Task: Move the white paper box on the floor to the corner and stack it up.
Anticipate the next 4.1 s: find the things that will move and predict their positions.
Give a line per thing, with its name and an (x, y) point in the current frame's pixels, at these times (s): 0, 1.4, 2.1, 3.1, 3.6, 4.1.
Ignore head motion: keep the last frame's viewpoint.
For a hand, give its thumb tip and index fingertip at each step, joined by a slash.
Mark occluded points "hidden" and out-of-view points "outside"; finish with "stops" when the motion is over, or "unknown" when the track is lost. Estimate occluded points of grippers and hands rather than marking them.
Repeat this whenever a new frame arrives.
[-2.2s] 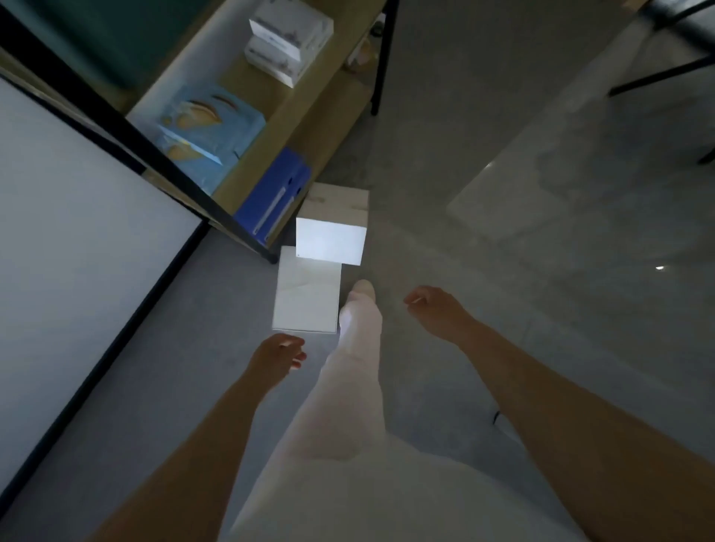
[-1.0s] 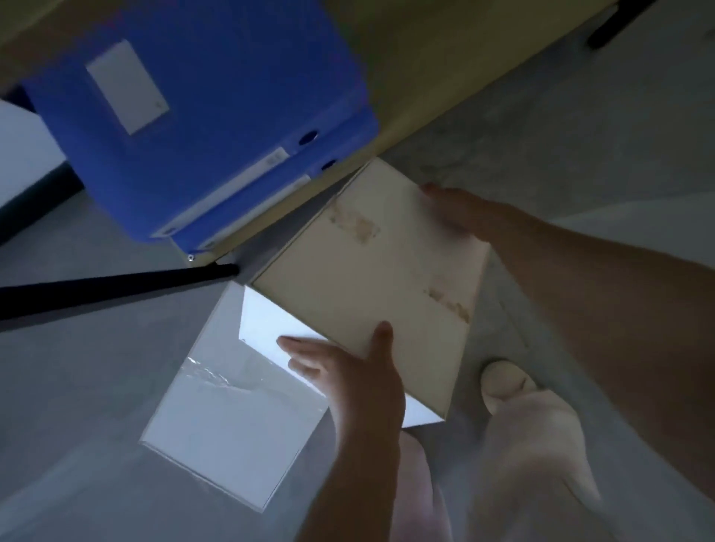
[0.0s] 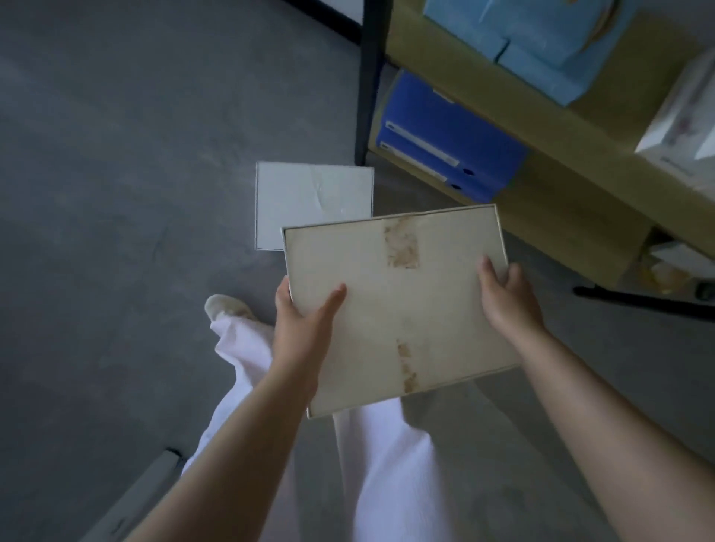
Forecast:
left hand: (338, 284)/(308, 276) outside unknown
right hand: (485, 253)/(510, 261) outside unknown

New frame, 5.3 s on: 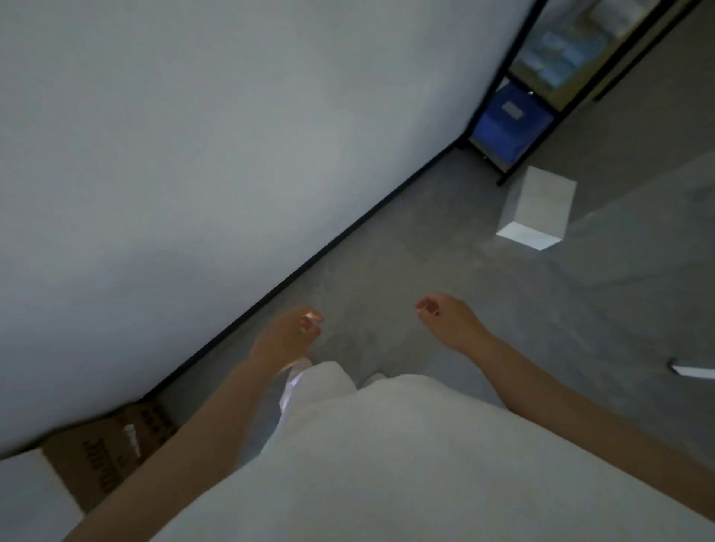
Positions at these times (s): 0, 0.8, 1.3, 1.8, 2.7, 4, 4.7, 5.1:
white paper box with clear tape: (538, 208) (538, 208) (538, 208) (538, 208) (576, 208) (522, 277) (312, 384) (41, 474)
left hand: (314, 332)/(322, 330) (597, 182)/(597, 185) (638, 145)/(634, 148) (574, 166)/(572, 161) (590, 170)/(583, 164) (516, 327)/(491, 328) (313, 528)/(336, 520) outside
right hand: (421, 312)/(418, 310) (705, 198)/(694, 200) (690, 168)/(678, 173) (581, 200)/(573, 214) (597, 217)/(590, 231) (584, 215)/(566, 222) (297, 301)/(319, 296) outside

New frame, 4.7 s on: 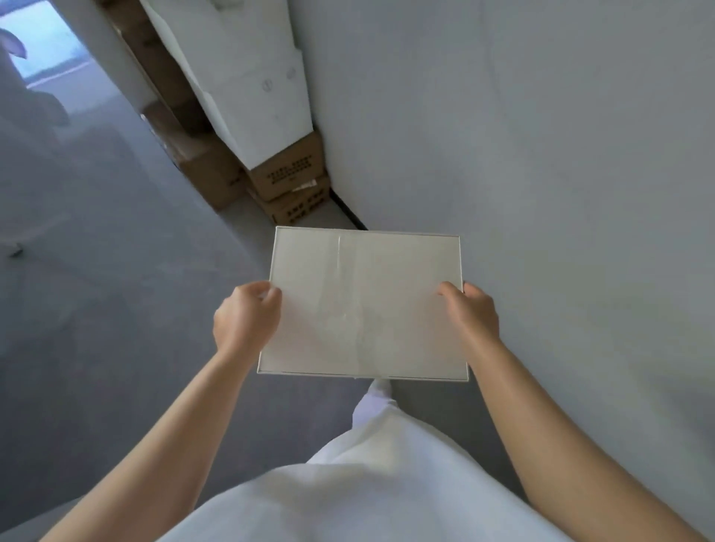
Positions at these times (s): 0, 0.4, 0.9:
white paper box with clear tape: (365, 304) (324, 124) outside
left hand: (266, 296)/(269, 315) (228, 116)/(234, 140) outside
right hand: (446, 287)/(453, 306) (381, 63)/(384, 76) outside

